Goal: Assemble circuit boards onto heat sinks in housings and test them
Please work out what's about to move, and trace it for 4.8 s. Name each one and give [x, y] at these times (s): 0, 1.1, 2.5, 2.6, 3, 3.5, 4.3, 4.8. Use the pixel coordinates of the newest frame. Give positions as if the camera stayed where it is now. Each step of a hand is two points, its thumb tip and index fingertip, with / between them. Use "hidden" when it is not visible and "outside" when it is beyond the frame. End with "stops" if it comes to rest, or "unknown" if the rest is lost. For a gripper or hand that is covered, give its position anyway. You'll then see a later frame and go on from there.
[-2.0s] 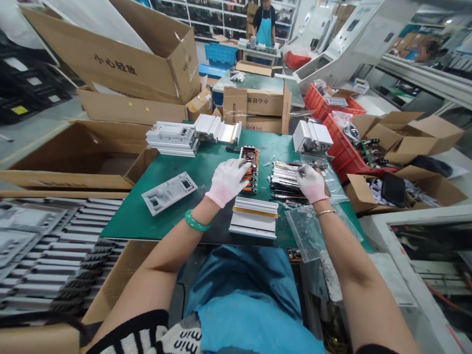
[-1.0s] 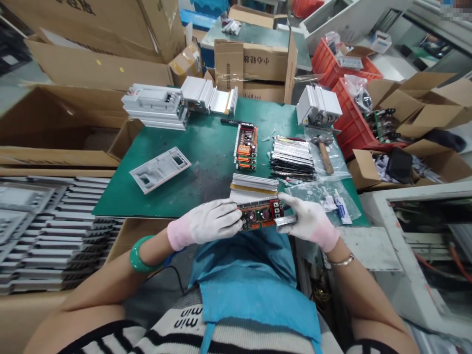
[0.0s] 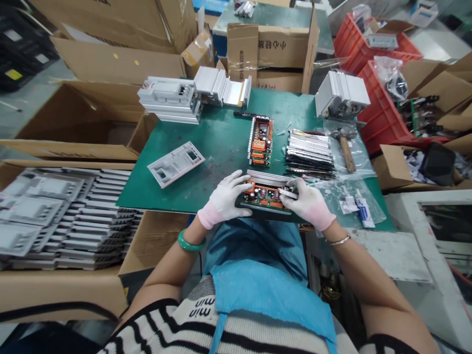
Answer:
flat silver-white strip: [288, 194] [307, 195] [302, 200] [294, 197] hidden hidden hidden hidden
thin black strip: hidden hidden hidden hidden hidden [303, 167] [291, 197] [291, 197]
right hand: [282, 196]/[287, 187] [307, 207]/[307, 194] [311, 201]/[313, 187] [303, 198]/[300, 184] [292, 168]/[292, 169] [294, 164]/[292, 166] [294, 201]/[290, 199] [294, 197]/[292, 198]

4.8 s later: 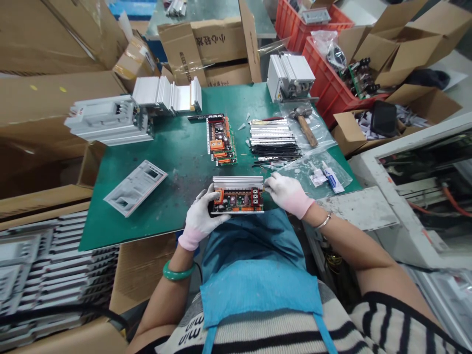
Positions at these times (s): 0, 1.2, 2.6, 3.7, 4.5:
aluminium heat sink base with yellow tape: [237, 193] [239, 185] [227, 190] [238, 186] [239, 193]
grey plastic housing cover: [136, 187] [136, 187] [242, 221] [238, 193] [242, 201]
left hand: [228, 214]/[217, 194] [231, 208]/[219, 190] [218, 229]/[220, 224] [231, 214]/[224, 187] [230, 220]/[227, 209]
right hand: [267, 187]/[266, 188] [268, 173]/[267, 170] [254, 220]/[248, 200] [254, 213]/[247, 196] [262, 214]/[254, 204]

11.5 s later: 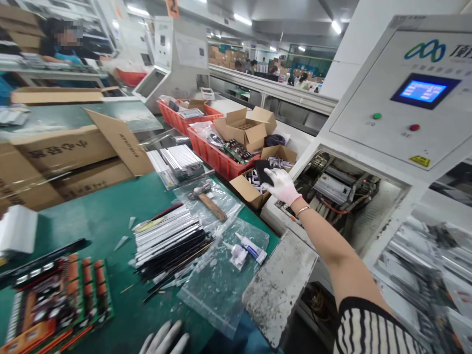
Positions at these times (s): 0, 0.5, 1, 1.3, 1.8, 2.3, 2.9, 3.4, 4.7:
aluminium heat sink base with yellow tape: [16, 231] [16, 231] [16, 231] [16, 231] [16, 231] [18, 242] outside outside [178, 332]
right hand: [263, 183]/[265, 171] [257, 186]/[260, 176] [252, 190]/[257, 179] [200, 272]/[197, 248] outside outside outside outside outside

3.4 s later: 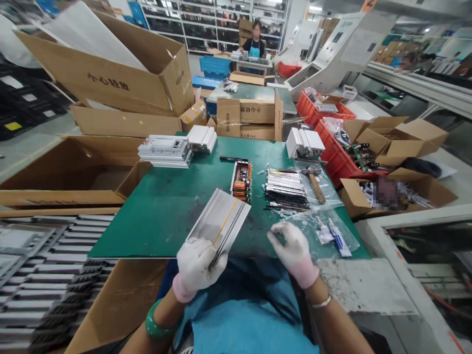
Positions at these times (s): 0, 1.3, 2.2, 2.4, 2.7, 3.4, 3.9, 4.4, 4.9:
aluminium heat sink base with yellow tape: [219, 226] [258, 234] [258, 235] [253, 230] stops
thin black strip: hidden [276, 230] [260, 239] [259, 234] [259, 227] [242, 231] [250, 237] [287, 245] [288, 246]
left hand: [223, 249]/[209, 269] [261, 259]/[255, 246] [259, 256]/[257, 253] [256, 251]/[253, 248] [256, 252]/[252, 248] [256, 252]/[252, 248] [255, 251]/[252, 247] [242, 246]/[240, 229] [254, 253]/[253, 247]
right hand: [271, 232]/[271, 234] [275, 231]/[276, 226] [280, 249]/[274, 245] [279, 245]/[270, 241] [279, 235]/[270, 232] [258, 238]/[250, 233] [270, 243]/[265, 245] [309, 252]/[300, 248] [309, 252]/[300, 249]

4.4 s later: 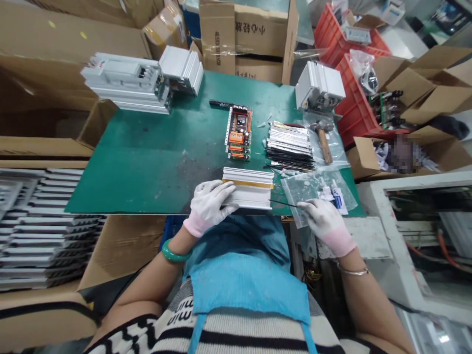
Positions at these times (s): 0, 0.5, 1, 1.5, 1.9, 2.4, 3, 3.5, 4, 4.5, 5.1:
thin black strip: [288, 205] [288, 205] [267, 203] [259, 202] [250, 199] [250, 199] [250, 199] [250, 199] hidden hidden hidden
orange and green circuit board: [239, 128] [239, 128] [239, 128] [239, 128] [239, 128] [239, 128] [239, 122] [245, 145] [250, 195] stops
flat silver-white strip: hidden hidden hidden hidden hidden hidden hidden [309, 158] [306, 183] [294, 189] [283, 190]
left hand: [238, 204]/[235, 187] [251, 210]/[250, 205] [251, 209]/[254, 206] [247, 210]/[250, 205] [249, 207]/[250, 206] [234, 179]/[232, 170] [244, 139]/[239, 130] [223, 161]/[230, 159] [219, 192]/[235, 196] [217, 192]/[233, 191] [232, 206]/[234, 187]
right hand: [306, 210]/[297, 206] [306, 210]/[297, 207] [282, 205]/[275, 206] [274, 204]/[271, 200] [270, 204]/[270, 200] [290, 147]/[290, 147] [299, 135]/[298, 134] [308, 164]/[306, 152] [306, 187]/[304, 175] [295, 195]/[293, 182] [285, 196]/[283, 190]

